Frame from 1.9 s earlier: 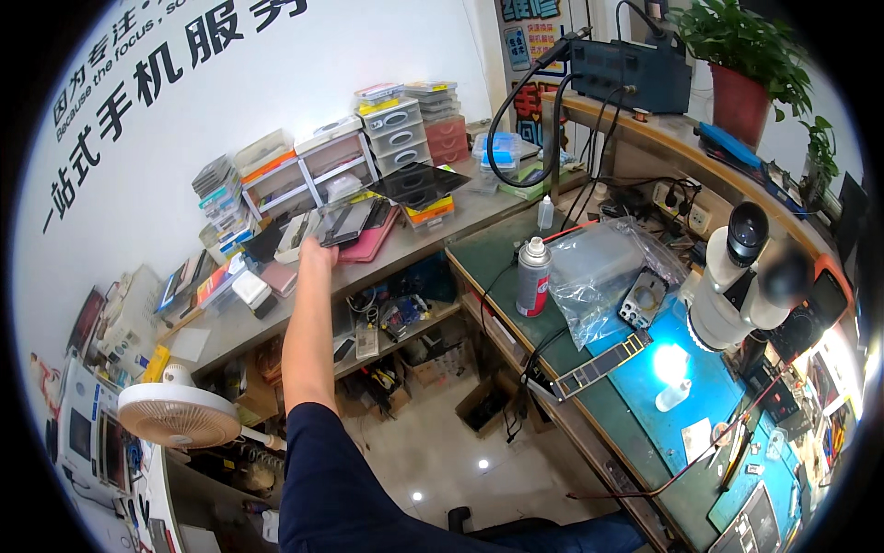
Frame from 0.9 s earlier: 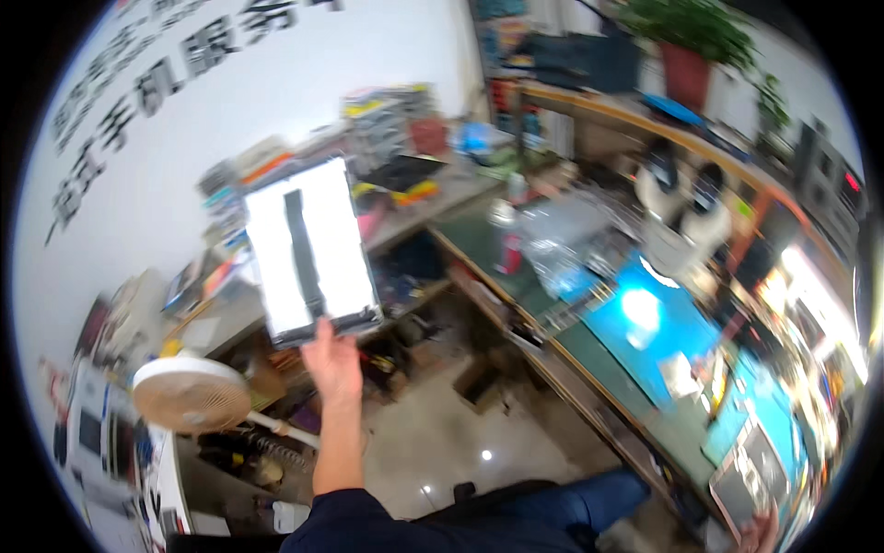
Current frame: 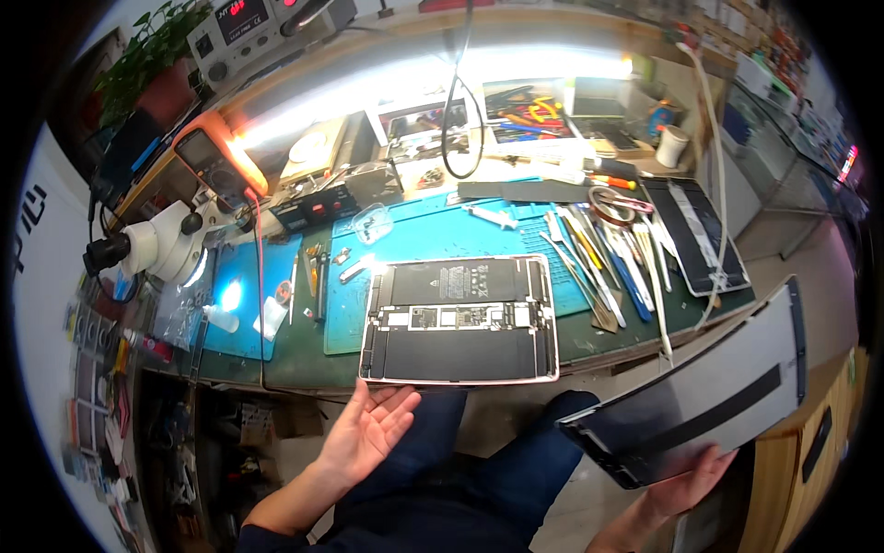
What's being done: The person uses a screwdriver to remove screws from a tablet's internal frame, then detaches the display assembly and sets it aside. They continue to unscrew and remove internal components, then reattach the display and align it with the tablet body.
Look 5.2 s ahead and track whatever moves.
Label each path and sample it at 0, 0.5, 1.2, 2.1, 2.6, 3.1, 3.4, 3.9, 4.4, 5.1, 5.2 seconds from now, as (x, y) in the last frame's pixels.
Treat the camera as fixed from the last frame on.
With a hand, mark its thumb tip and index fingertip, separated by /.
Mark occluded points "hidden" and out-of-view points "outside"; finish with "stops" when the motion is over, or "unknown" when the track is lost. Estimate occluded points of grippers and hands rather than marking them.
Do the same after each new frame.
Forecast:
tablet display panel with silver back: (698, 398) (710, 348) (750, 291) (459, 143) (439, 168) (444, 167) (456, 157) (675, 266) (604, 164) (598, 151) (597, 149)
open rose-gold tablet body: (459, 318) (475, 330) (459, 349) (467, 345) (470, 349) (470, 348) (469, 347) (466, 339) (475, 340) (440, 335) (440, 326)
left hand: (359, 381)/(401, 388) (410, 402)/(429, 398) (447, 452)/(460, 425) (483, 477)/(509, 449) (453, 326)/(461, 287) (457, 316)/(462, 281) (448, 307)/(456, 286) (428, 322)/(431, 296) (458, 450)/(477, 430) (352, 369)/(372, 363) (352, 365)/(355, 341)
right hand: (712, 452)/(731, 423) (741, 407)/(757, 376) (773, 381)/(794, 348) (569, 189)/(587, 149) (506, 196)/(509, 183) (510, 199)/(513, 187) (526, 196)/(532, 183) (730, 279)/(720, 263) (638, 158)/(637, 160) (642, 152)/(642, 152) (644, 160)/(649, 156)

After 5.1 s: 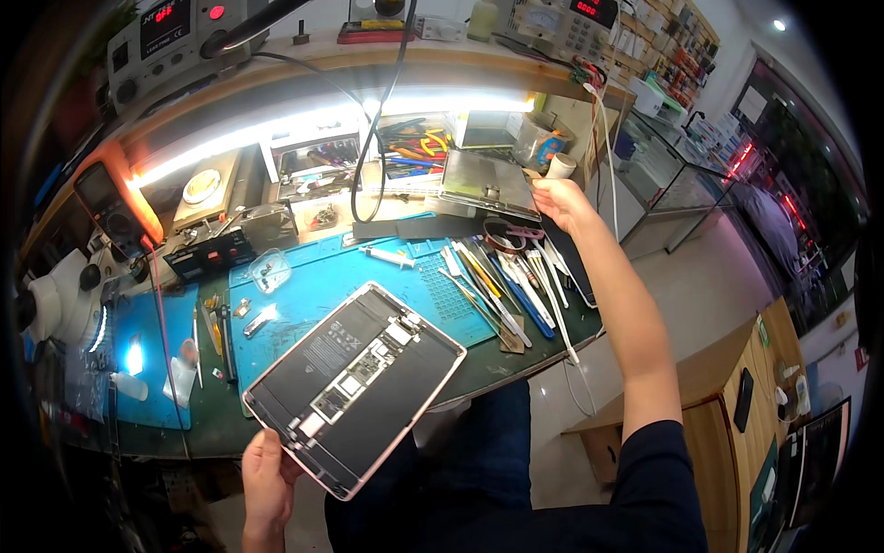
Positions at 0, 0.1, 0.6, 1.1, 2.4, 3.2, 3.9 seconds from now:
open rose-gold tablet body: (355, 383) (353, 374) (354, 357) (361, 367) stops
small clear plastic screw container: (269, 270) (269, 270) (269, 270) (269, 270) (302, 282) stops
left hand: (274, 429)/(291, 419) (273, 425)/(268, 397) (275, 406)/(265, 375) (265, 338)/(246, 313) (299, 297)/(286, 257) (310, 298)/(303, 285) (301, 291)/(300, 283)
right hand: (532, 182)/(532, 181) (535, 190)/(539, 185) (530, 266)/(537, 264) (561, 285)/(569, 280) (355, 261)/(347, 229) (350, 254)/(358, 230) (348, 264)/(349, 234)

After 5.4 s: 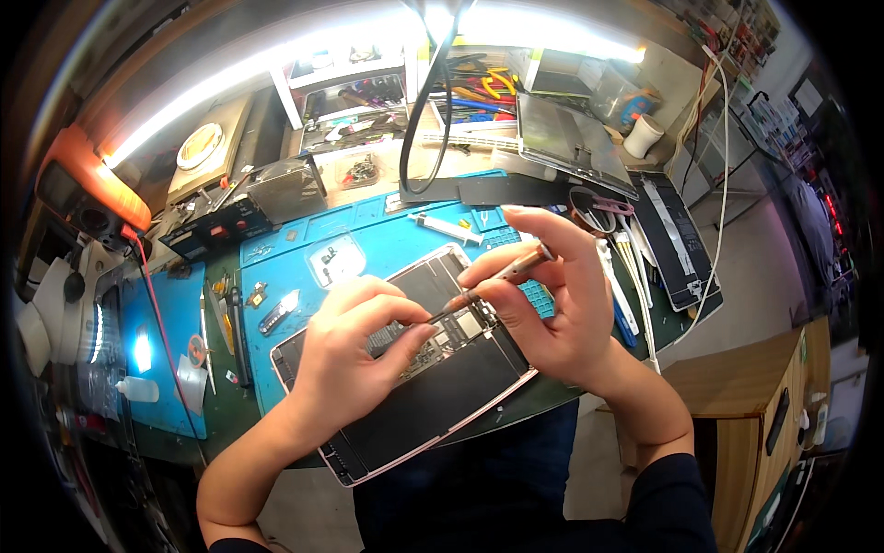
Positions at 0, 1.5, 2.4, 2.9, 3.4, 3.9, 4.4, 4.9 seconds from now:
metal precision screwdriver: (497, 279) (518, 280) (503, 289) (500, 286) (505, 284) (506, 276) (505, 280) (515, 278)
left hand: (425, 344)/(419, 317) (487, 389)/(490, 320) (489, 390)/(486, 325) (488, 388)/(490, 330) unknown
right hand: (482, 290)/(498, 205) (507, 294)/(508, 241) (507, 304)/(484, 260) (510, 295)/(479, 249) (510, 301)/(486, 241) (495, 290)/(487, 234) (502, 292)/(486, 238) (518, 285)/(505, 236)

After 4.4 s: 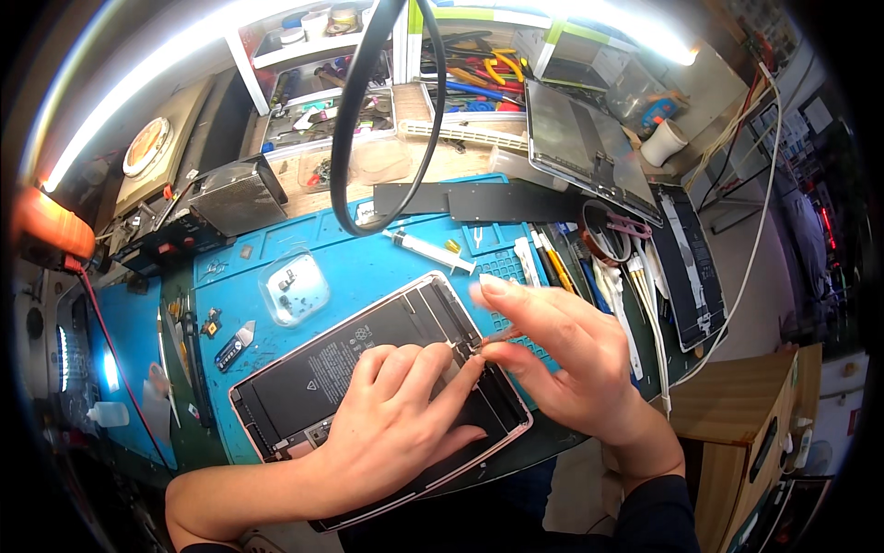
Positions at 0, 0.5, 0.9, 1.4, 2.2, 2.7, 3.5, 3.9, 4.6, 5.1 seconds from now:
metal precision screwdriver: (501, 336) (514, 327) (519, 324) (519, 323) (508, 327) (500, 349) (348, 243) (348, 250) (338, 245) (361, 240)
left hand: (470, 434)/(479, 369) (482, 429)/(480, 360) (492, 418)/(485, 349) (491, 417)/(484, 353) (431, 359)/(439, 337) (455, 370)/(445, 354) (304, 292)/(300, 277) (303, 286)/(298, 277) (279, 290)/(272, 279) (289, 294)/(272, 256)
right hand: (496, 343)/(482, 285) (516, 332)/(506, 276) (515, 321)/(523, 266) (514, 338)/(518, 263) (501, 337)/(506, 260) (492, 352)/(512, 274) (349, 246)/(350, 214) (354, 254)/(354, 210) (351, 248)/(344, 190) (364, 245)/(373, 188)

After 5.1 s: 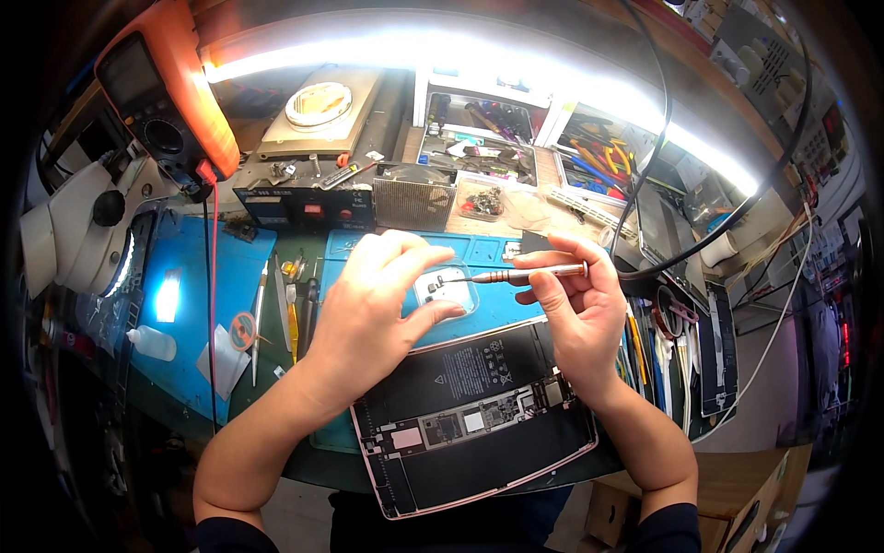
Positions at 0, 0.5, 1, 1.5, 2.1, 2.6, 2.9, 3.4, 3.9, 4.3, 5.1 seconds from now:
metal precision screwdriver: (529, 272) (539, 290) (542, 295) (542, 286) (540, 285) (543, 285) (544, 282) (544, 280) (545, 280) (590, 340) (618, 376)
left hand: (448, 296)/(446, 259) (432, 329)/(429, 257) (437, 341)/(422, 269) (429, 333)/(441, 258) (430, 331)/(441, 260) (448, 347)/(449, 271) (443, 353)/(456, 299) (442, 352)/(458, 304) (426, 309)/(432, 294) (415, 279)/(409, 268) (539, 390)/(578, 378)
right hand: (534, 277)/(547, 236) (545, 293)/(568, 244) (546, 298)/(568, 251) (553, 285)/(567, 242) (551, 285)/(565, 242) (555, 285)/(568, 242) (555, 283)/(570, 240) (556, 278)/(570, 240) (555, 279)/(570, 238) (601, 335)/(614, 288) (606, 374)/(629, 343)

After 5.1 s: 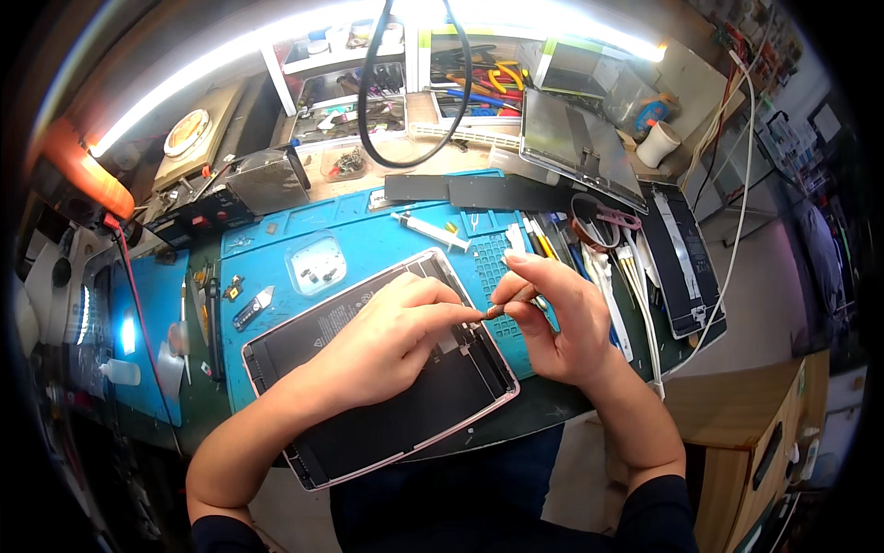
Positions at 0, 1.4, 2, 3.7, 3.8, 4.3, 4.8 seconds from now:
metal precision screwdriver: (510, 304) (484, 289) (480, 282) (369, 242) (365, 244) (360, 240) (353, 243)
left hand: (436, 337)/(479, 317) (419, 321)/(443, 298) (414, 323)/(435, 300) (298, 247)/(294, 234) (300, 249)/(296, 235) (310, 256)/(309, 242) (337, 271)/(329, 257)
right hand: (503, 306)/(502, 260) (475, 298)/(465, 236) (478, 298)/(456, 234) (377, 244)/(367, 209) (374, 247)/(361, 215) (366, 245)/(355, 213) (362, 248)/(357, 211)

